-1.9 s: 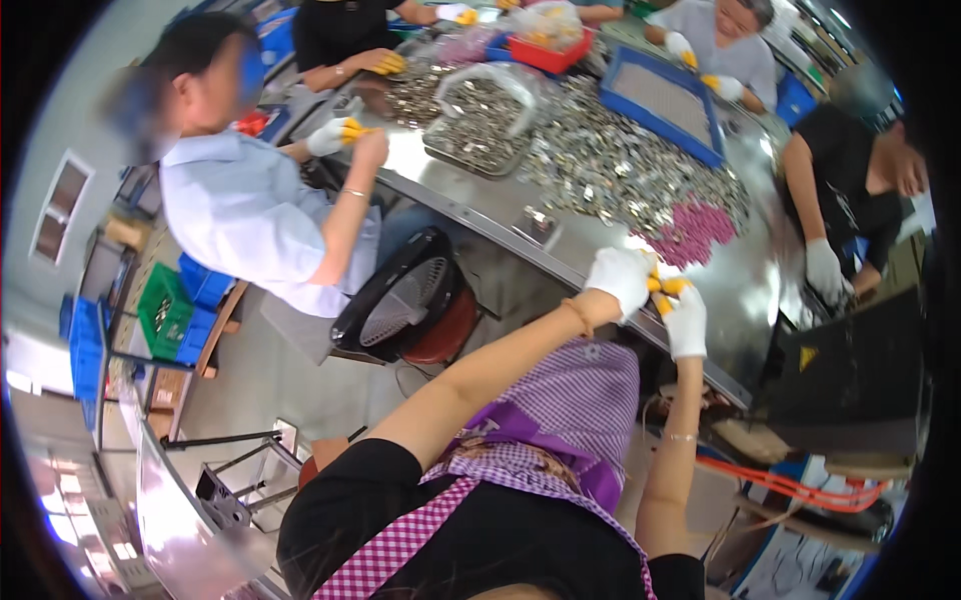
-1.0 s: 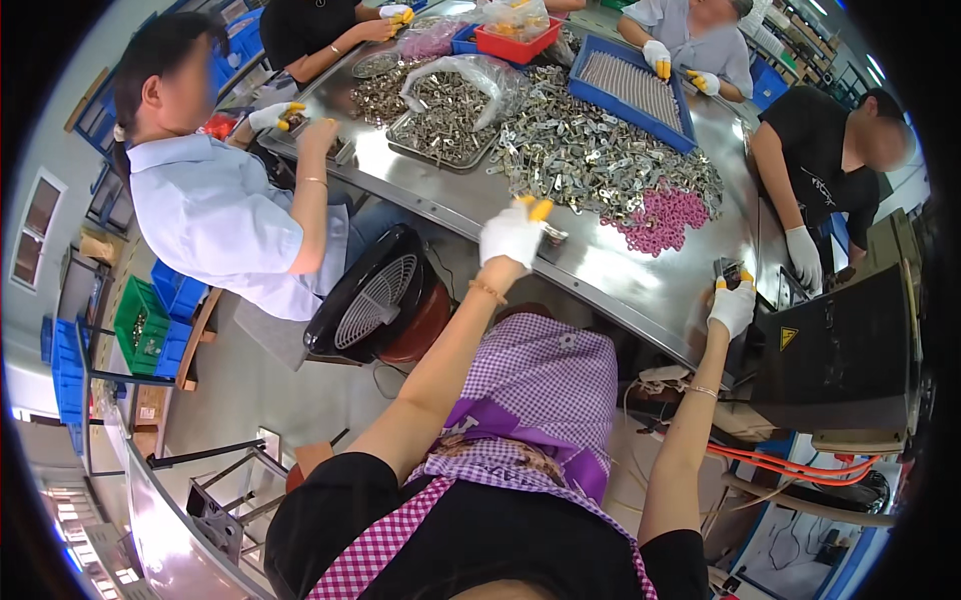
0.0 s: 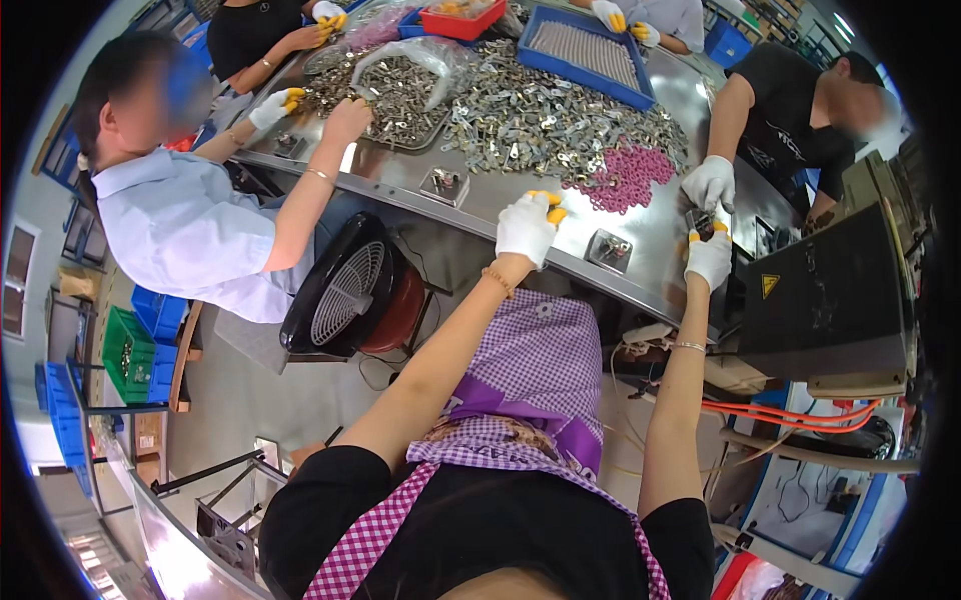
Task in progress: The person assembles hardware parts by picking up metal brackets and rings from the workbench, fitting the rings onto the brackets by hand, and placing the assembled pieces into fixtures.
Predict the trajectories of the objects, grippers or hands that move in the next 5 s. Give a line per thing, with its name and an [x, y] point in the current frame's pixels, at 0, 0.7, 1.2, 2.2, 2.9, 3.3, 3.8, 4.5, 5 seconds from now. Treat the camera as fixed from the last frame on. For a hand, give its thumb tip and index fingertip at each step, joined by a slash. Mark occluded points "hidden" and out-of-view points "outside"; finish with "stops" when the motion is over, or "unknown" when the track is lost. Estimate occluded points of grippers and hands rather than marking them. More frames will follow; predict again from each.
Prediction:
square metal fixture block: [700, 223] [732, 222] hidden hidden hidden hidden hidden hidden hidden
square metal fixture block: [608, 250] [608, 250] [608, 250] [617, 249] [704, 230] [702, 227] [703, 229] [718, 220] hidden
square metal fixture block: hidden hidden hidden [408, 172] [408, 172] [440, 182] [567, 229] stops
left hand: [557, 214]/[552, 207] [557, 224]/[550, 214] [553, 222]/[545, 212] [614, 241]/[604, 234] [387, 151]/[363, 163] [426, 163]/[409, 165] [484, 175]/[466, 164] [513, 200]/[508, 191] [514, 200]/[512, 188]
right hand: [697, 231]/[712, 231] [670, 212]/[680, 201] [642, 233]/[649, 223] [625, 260]/[628, 245] [699, 235]/[715, 233] [698, 232]/[715, 227] [698, 234]/[714, 230] [687, 227]/[704, 223] [643, 222]/[648, 217]

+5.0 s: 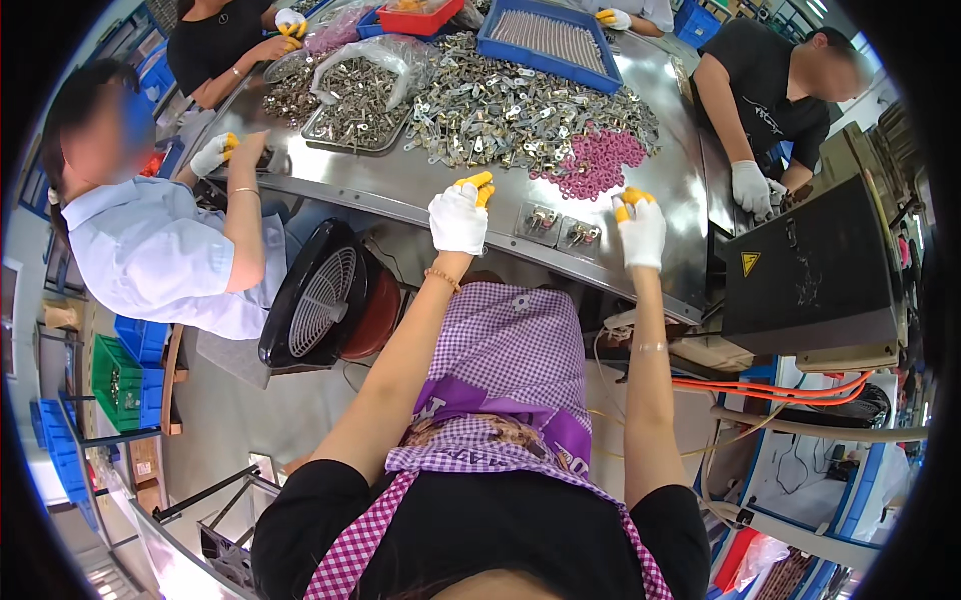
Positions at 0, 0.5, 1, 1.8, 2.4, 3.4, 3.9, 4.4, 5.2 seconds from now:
square metal fixture block: [581, 235] [578, 237] [595, 247] [592, 248] [667, 221] [715, 202] hidden hidden hidden
left hand: [482, 193]/[480, 182] [566, 207]/[558, 200] [579, 234]/[574, 228] [581, 219]/[574, 211] [414, 307]/[406, 303] [401, 428]/[382, 424] [406, 428]/[390, 427] [406, 427]/[394, 422] [412, 423]/[400, 419]
right hand: [617, 206]/[622, 200] [589, 243]/[591, 231] [592, 247]/[595, 235] [585, 250]/[592, 230] [659, 222]/[679, 222] [701, 197]/[727, 204] [672, 212]/[699, 212] [649, 229]/[671, 229] [652, 230]/[670, 234]

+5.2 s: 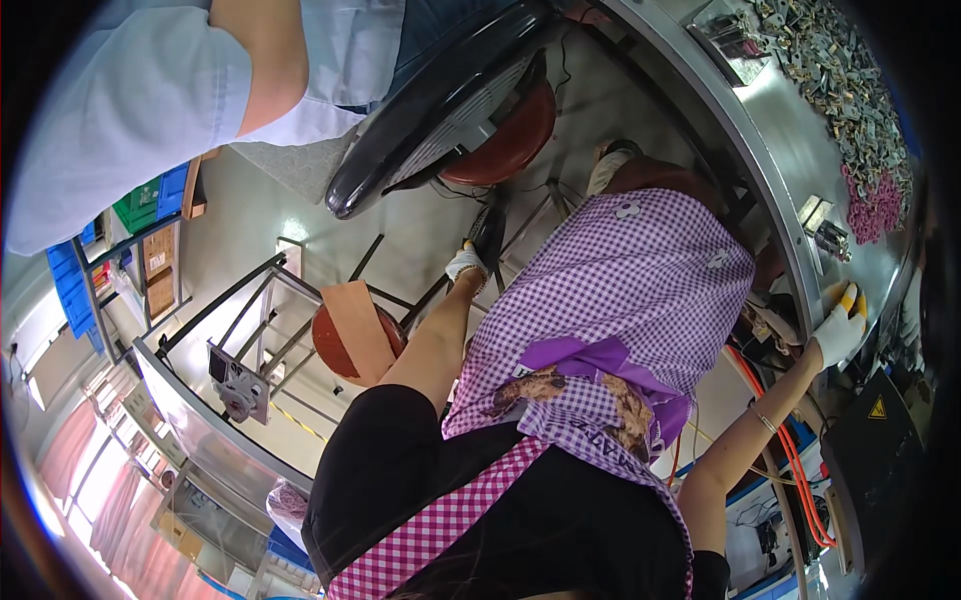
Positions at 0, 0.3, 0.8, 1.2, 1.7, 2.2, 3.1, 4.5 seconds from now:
left hand: [484, 260]/[470, 249] [483, 260]/[468, 247] [485, 265]/[470, 249] [477, 267]/[463, 251] [516, 206]/[515, 197] [822, 180]/[800, 130] [784, 51]/[774, 35] [772, 104]/[760, 85]
right hand: [854, 288]/[856, 296] [853, 286]/[856, 293] [852, 284]/[855, 295] [854, 278]/[854, 286] [843, 274]/[851, 273] [849, 219]/[851, 207] [835, 264]/[837, 256] [846, 267]/[846, 263]

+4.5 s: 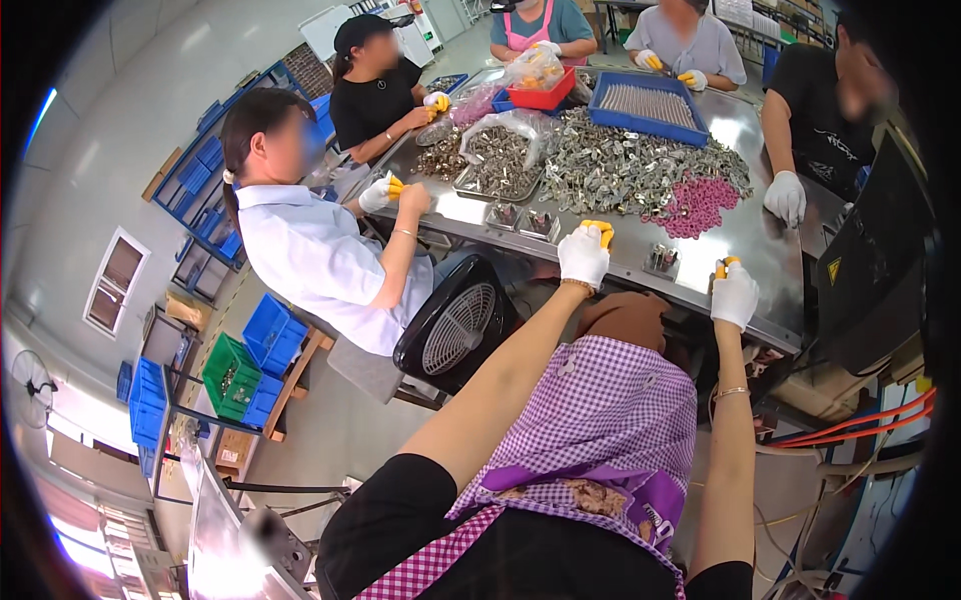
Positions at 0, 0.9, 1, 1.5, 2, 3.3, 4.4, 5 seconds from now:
square metal fixture block: [662, 261] [662, 261] [662, 261] [662, 261] [665, 272] [666, 271] [673, 272] [721, 279]
left hand: [604, 238]/[597, 235] [608, 241]/[601, 237] [610, 244]/[604, 241] [603, 243]/[601, 234] [643, 287]/[647, 262] [652, 259]/[648, 253] [661, 256]/[655, 254] [676, 321]/[682, 302]
right hand: [721, 264]/[727, 265] [726, 272]/[727, 268] [727, 279]/[730, 273] [687, 262]/[689, 251] [673, 272]/[673, 261] [673, 273]/[676, 265] [673, 273]/[675, 259] [725, 297]/[732, 274]

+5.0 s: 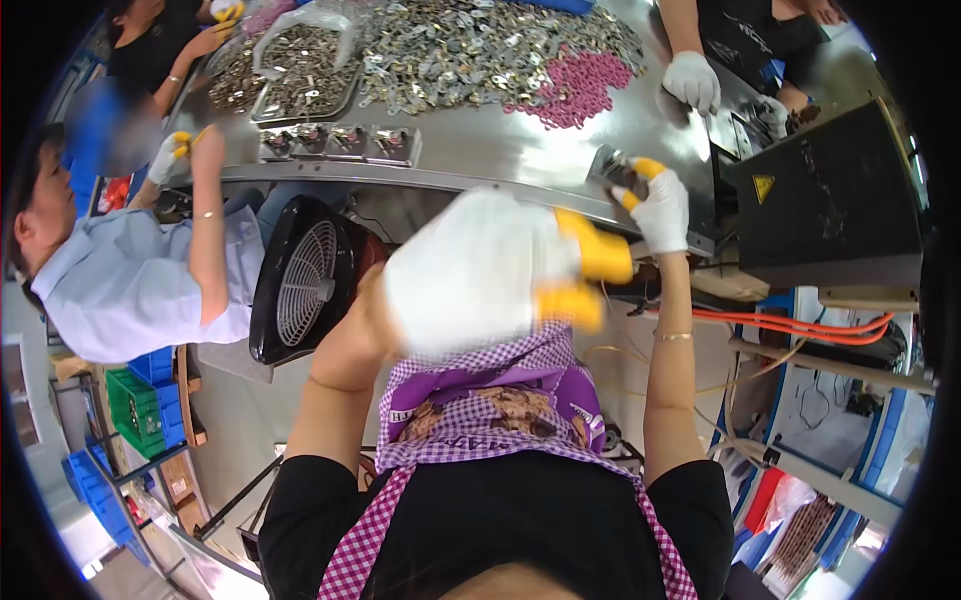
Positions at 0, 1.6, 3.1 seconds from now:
square metal fixture block: [616, 172] [693, 110] hidden
left hand: [595, 315]/[595, 266] [423, 213]/[428, 188] [340, 132]/[330, 135]
right hand: [622, 193]/[629, 166] [681, 118]/[698, 122] [625, 156]/[630, 154]

